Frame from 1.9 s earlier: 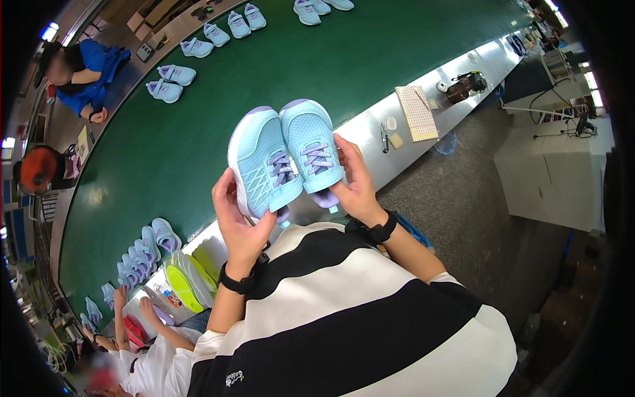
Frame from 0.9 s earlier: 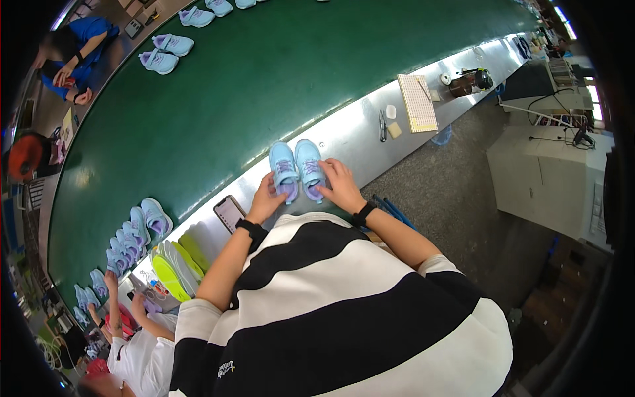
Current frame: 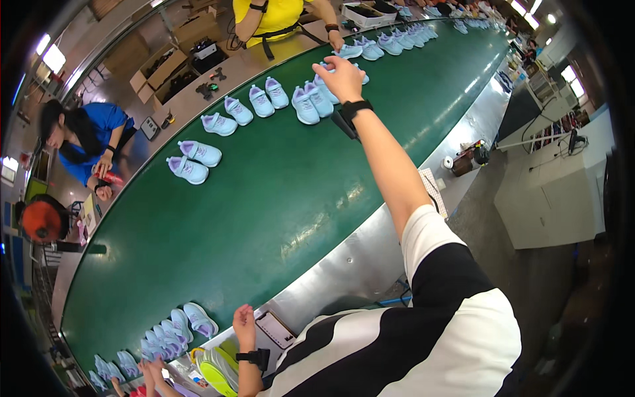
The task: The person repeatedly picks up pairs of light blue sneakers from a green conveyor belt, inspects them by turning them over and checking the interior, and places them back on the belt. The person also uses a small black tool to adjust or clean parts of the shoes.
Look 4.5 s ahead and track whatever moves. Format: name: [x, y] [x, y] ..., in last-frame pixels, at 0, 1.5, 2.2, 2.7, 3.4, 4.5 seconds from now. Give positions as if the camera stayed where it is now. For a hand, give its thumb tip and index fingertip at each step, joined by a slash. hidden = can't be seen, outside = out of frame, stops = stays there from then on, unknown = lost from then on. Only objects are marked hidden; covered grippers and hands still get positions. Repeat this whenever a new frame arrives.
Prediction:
light blue sneaker: [182, 326] [253, 288] [319, 295] stops
light blue sneaker: [200, 320] [262, 286] [360, 267] [357, 264] [349, 268] [347, 266]
left hand: [250, 310]/[248, 305] [280, 294]/[257, 290] [120, 370]/[118, 371] [110, 339]/[102, 335] [111, 340]/[100, 339] [240, 346]/[239, 347]
right hand: [314, 76]/[326, 71] [343, 291]/[338, 278] [358, 250]/[361, 242] [357, 254]/[362, 247] [351, 256]/[356, 250] [348, 251]/[350, 245]

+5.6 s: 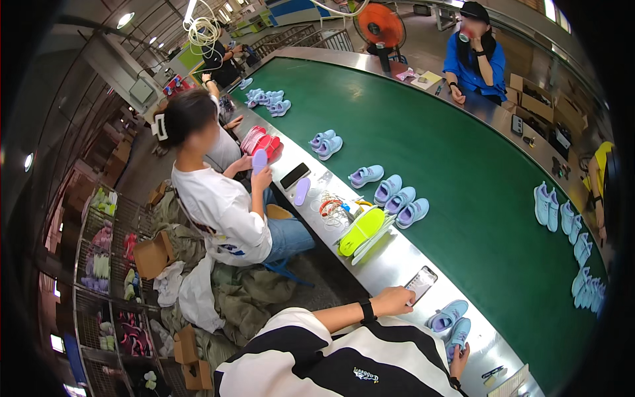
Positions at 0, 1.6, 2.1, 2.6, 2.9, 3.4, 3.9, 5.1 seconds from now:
light blue sneaker: [447, 317] [446, 315] [477, 303] [498, 295] [487, 293] [487, 293] [483, 293] [530, 254]
light blue sneaker: [458, 337] [460, 336] [492, 319] [516, 314] [509, 319] [511, 319] [504, 312] [520, 250]
left hand: [411, 310]/[411, 302] [436, 321]/[437, 305] [465, 305]/[468, 299] [478, 311]/[496, 286] [473, 291]/[479, 288] [475, 297]/[481, 281] [474, 307]/[481, 279] [426, 265]/[431, 252]
right hand: [456, 347]/[466, 342] [457, 347]/[468, 338] [487, 332]/[488, 321] [499, 333]/[524, 319] [506, 332]/[508, 315] [507, 334]/[514, 316] [490, 330]/[510, 318] [528, 249]/[532, 252]

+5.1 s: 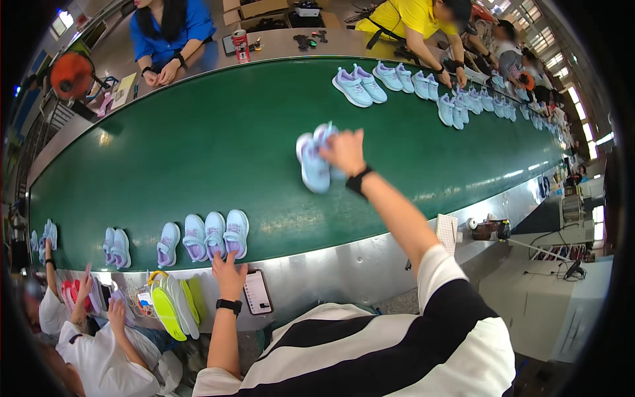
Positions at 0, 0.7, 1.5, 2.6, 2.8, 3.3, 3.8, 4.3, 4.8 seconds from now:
light blue sneaker: [331, 149] [342, 129] [355, 102] stops
light blue sneaker: [313, 163] [328, 109] stops
light blue sneaker: [215, 236] [281, 260] [302, 262] [308, 276] [308, 277] [309, 276] [292, 271] [309, 279] [310, 280]
light blue sneaker: [236, 233] [301, 258] [335, 252] [332, 267] [332, 268] [331, 266] stops
left hand: [243, 266]/[234, 253] [300, 292]/[294, 280] [290, 277]/[291, 258] [315, 292]/[303, 273] [314, 295]/[302, 274] [306, 290]/[298, 276] [289, 286]/[283, 267] [312, 289]/[305, 269] [243, 272]/[241, 268]
right hand: [322, 153]/[331, 149] [335, 271]/[333, 257] [345, 268]/[336, 251] [341, 287]/[342, 265] [340, 284]/[342, 259] [336, 278]/[336, 254] [336, 275]/[334, 243] [338, 280]/[338, 256] [337, 284]/[330, 284]

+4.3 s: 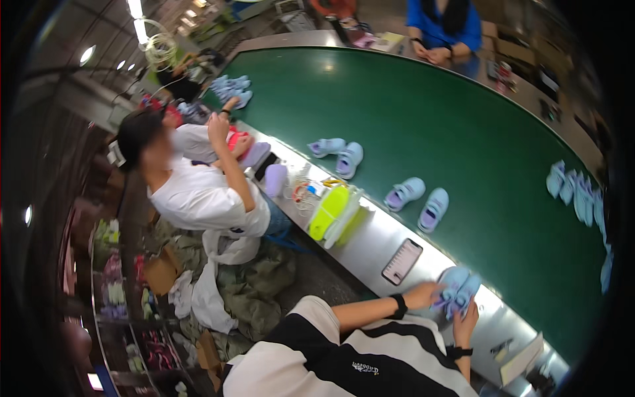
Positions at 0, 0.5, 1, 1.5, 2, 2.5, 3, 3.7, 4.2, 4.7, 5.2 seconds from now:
light blue sneaker: [449, 288] [447, 299] [450, 313] [450, 316] [451, 315] [451, 315] [451, 314] [449, 312] [443, 297] [455, 273] [571, 204]
light blue sneaker: [464, 296] [468, 296] [470, 305] [470, 308] [472, 307] [474, 306] [473, 304] [470, 303] [462, 302] [456, 292] [561, 196]
left hand: [440, 298]/[450, 280] [407, 242]/[408, 238] [396, 237]/[395, 232] [395, 239]/[394, 234] [396, 238]/[394, 233] [396, 238]/[394, 233] [395, 237]/[392, 232] [393, 237]/[390, 233] [394, 235]/[391, 232] [390, 236]/[391, 234] [388, 244]/[391, 242]
right hand: [457, 310]/[474, 293] [452, 312]/[448, 308] [453, 319]/[451, 316] [453, 322]/[454, 316] [453, 322]/[453, 319] [453, 322]/[452, 319] [453, 320]/[451, 319] [449, 318]/[448, 316] [448, 312]/[443, 305] [460, 293]/[463, 289] [583, 185]/[588, 192]

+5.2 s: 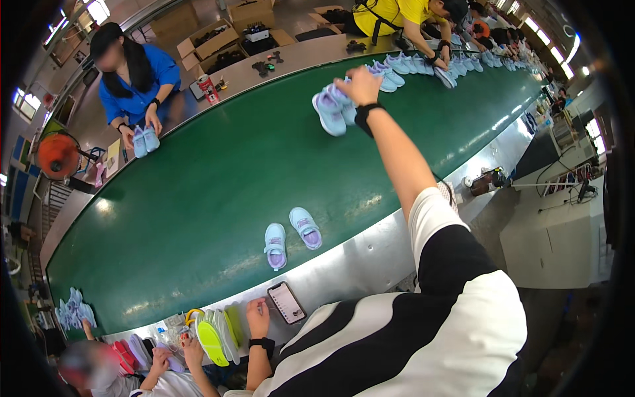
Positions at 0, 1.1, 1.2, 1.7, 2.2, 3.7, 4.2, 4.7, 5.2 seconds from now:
light blue sneaker: [275, 246] [274, 252] [268, 255] [263, 266] [296, 267] [333, 115] [331, 110] [328, 105] [325, 100]
light blue sneaker: [306, 228] [303, 239] [301, 238] [300, 247] [321, 252] [318, 127] [317, 123] [316, 119] [316, 115]
left hand: [263, 304]/[263, 301] [270, 263]/[268, 252] [264, 272]/[257, 256] [272, 296]/[248, 279] [300, 288]/[290, 279] [267, 322]/[258, 315] [272, 321]/[268, 316] [282, 346]/[278, 342] [298, 352]/[296, 349]
right hand: [337, 87]/[346, 83] [311, 249]/[301, 235] [311, 256]/[300, 233] [315, 272]/[312, 240] [333, 271]/[332, 249] [327, 102]/[334, 96] [351, 251]/[351, 248] [371, 294]/[374, 295] [368, 290]/[377, 290]

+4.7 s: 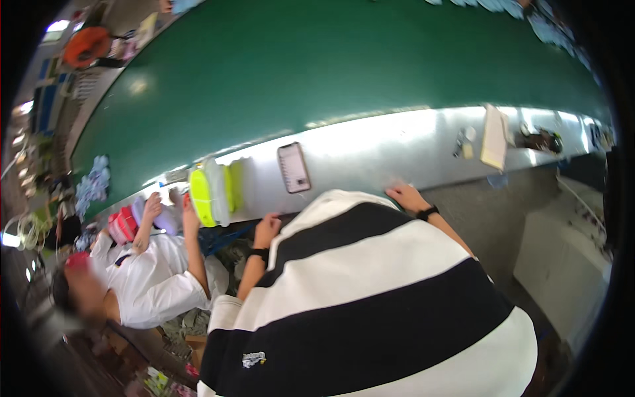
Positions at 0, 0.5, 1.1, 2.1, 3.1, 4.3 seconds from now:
bunch of rubber bands: hidden hidden hidden hidden [189, 248] [201, 309]
left hand: [278, 221]/[276, 215] [293, 234]/[293, 230] [292, 231]/[290, 227] [212, 256]/[216, 240] [187, 264]/[184, 248] [198, 315]/[188, 305]
right hand: [388, 192]/[391, 195] [386, 186]/[396, 192] [393, 198]/[398, 200] [418, 179]/[422, 174] [168, 235]/[164, 246] [195, 309]/[186, 305]

